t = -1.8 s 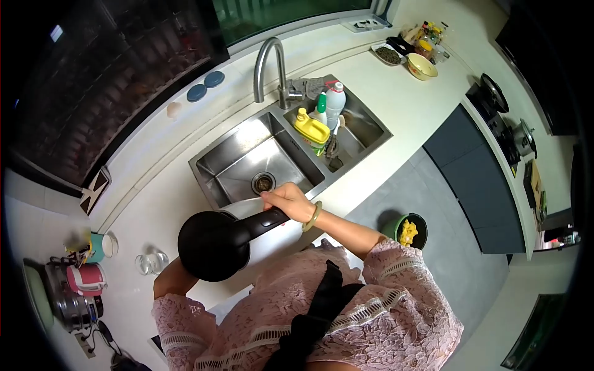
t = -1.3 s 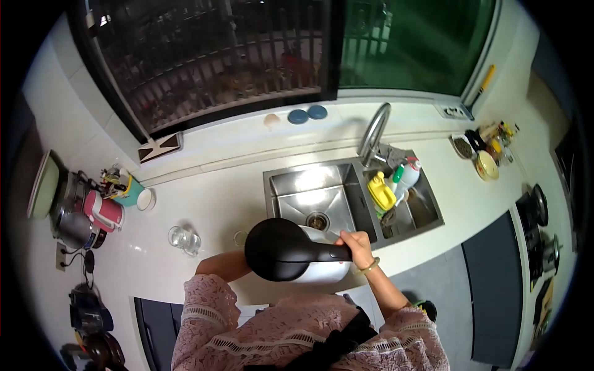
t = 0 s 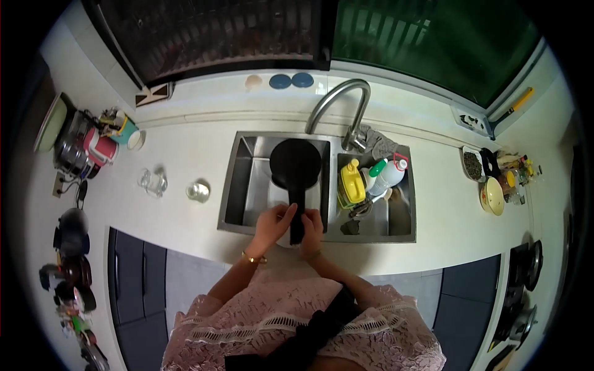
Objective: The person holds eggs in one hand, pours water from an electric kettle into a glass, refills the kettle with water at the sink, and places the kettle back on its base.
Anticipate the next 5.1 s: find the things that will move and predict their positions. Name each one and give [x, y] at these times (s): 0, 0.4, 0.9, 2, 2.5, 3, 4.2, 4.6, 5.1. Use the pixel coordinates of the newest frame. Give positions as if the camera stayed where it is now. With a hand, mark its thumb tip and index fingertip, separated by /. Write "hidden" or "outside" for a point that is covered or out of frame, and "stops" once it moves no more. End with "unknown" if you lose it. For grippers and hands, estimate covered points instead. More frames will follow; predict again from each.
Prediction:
left hand: [294, 208]/[289, 215] [294, 219]/[285, 222] [282, 222]/[281, 217] [284, 200]/[284, 197] [283, 203]/[283, 201] stops
right hand: [303, 216]/[300, 213] [311, 219]/[309, 218] [317, 173]/[310, 159] [352, 168]/[354, 160] [337, 216]/[338, 210] [337, 243]/[345, 229] [333, 245]/[344, 226] unknown

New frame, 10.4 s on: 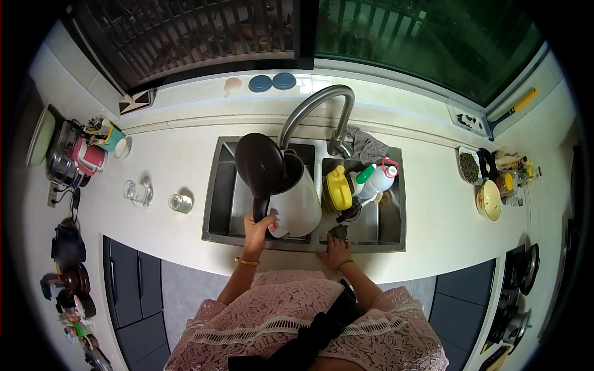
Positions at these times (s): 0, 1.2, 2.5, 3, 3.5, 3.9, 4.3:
white electric kettle with black lid: [287, 193] [287, 192] [283, 191] [272, 190] [271, 191] [262, 193] [243, 205]
left hand: [273, 217]/[276, 216] [274, 217]/[276, 215] [269, 215]/[271, 218] [261, 218]/[261, 218] [260, 218]/[261, 215] [252, 225]/[251, 223] [231, 251]/[228, 243]
right hand: [317, 253]/[330, 234] [317, 254]/[331, 233] [317, 255]/[329, 234] [317, 254]/[330, 234] [332, 221]/[335, 212] [360, 127]/[357, 134] [355, 166]/[352, 166]

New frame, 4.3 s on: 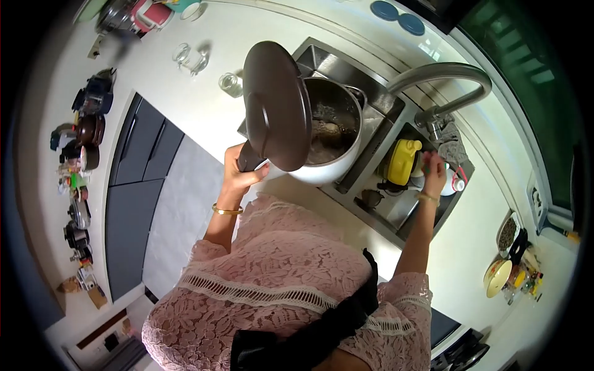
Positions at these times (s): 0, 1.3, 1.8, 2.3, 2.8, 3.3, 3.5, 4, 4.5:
white electric kettle with black lid: [308, 125] [269, 138] [151, 117] [114, 104] [105, 94] [105, 79] [107, 74] [109, 71] [105, 67]
left hand: [266, 170]/[266, 158] [225, 171]/[225, 164] [127, 152]/[126, 148] [96, 123]/[95, 123] [90, 110]/[90, 110] [91, 93]/[91, 93] [93, 87]/[93, 88] [96, 82]/[96, 83] [93, 75]/[93, 76]
right hand: [435, 155]/[432, 152] [330, 148]/[325, 127] [173, 99]/[175, 102] [144, 78]/[146, 80] [125, 73]/[127, 72] [125, 59]/[127, 54] [126, 56]/[126, 51] [128, 58]/[128, 54] [133, 54]/[134, 50]

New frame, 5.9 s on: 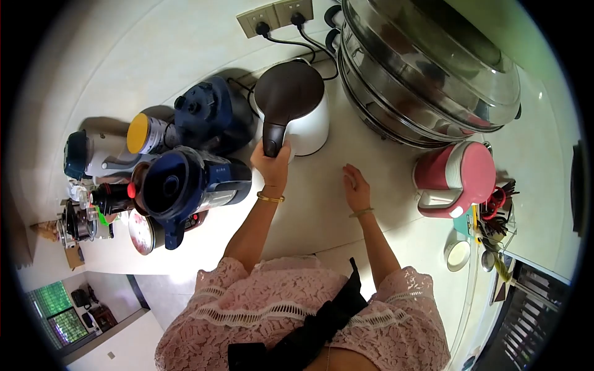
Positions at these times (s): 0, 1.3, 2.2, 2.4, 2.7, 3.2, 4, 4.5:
white electric kettle with black lid: [292, 107] [311, 92] [311, 92] [311, 92] [311, 92] [311, 92] [311, 92] hidden
clear glass mug with handle: [407, 345] [407, 345] [407, 345] [407, 345] [407, 345] [410, 338] [391, 333] [311, 318]
small clear glass: [399, 364] [399, 364] [399, 364] [399, 364] [399, 364] [401, 356] [403, 347] [368, 299]
left hand: [287, 144]/[280, 148] [275, 212]/[272, 204] [290, 302]/[294, 301] [312, 321]/[315, 320] [364, 350]/[370, 344] [399, 354]/[398, 351] [384, 345]/[382, 340] [315, 329]/[316, 324]
right hand: [346, 177]/[347, 165] [307, 191]/[311, 173] [319, 325]/[330, 321] [342, 345]/[354, 344] [382, 363]/[391, 369] [395, 357]/[409, 354] [397, 346]/[411, 342] [364, 302]/[372, 292]

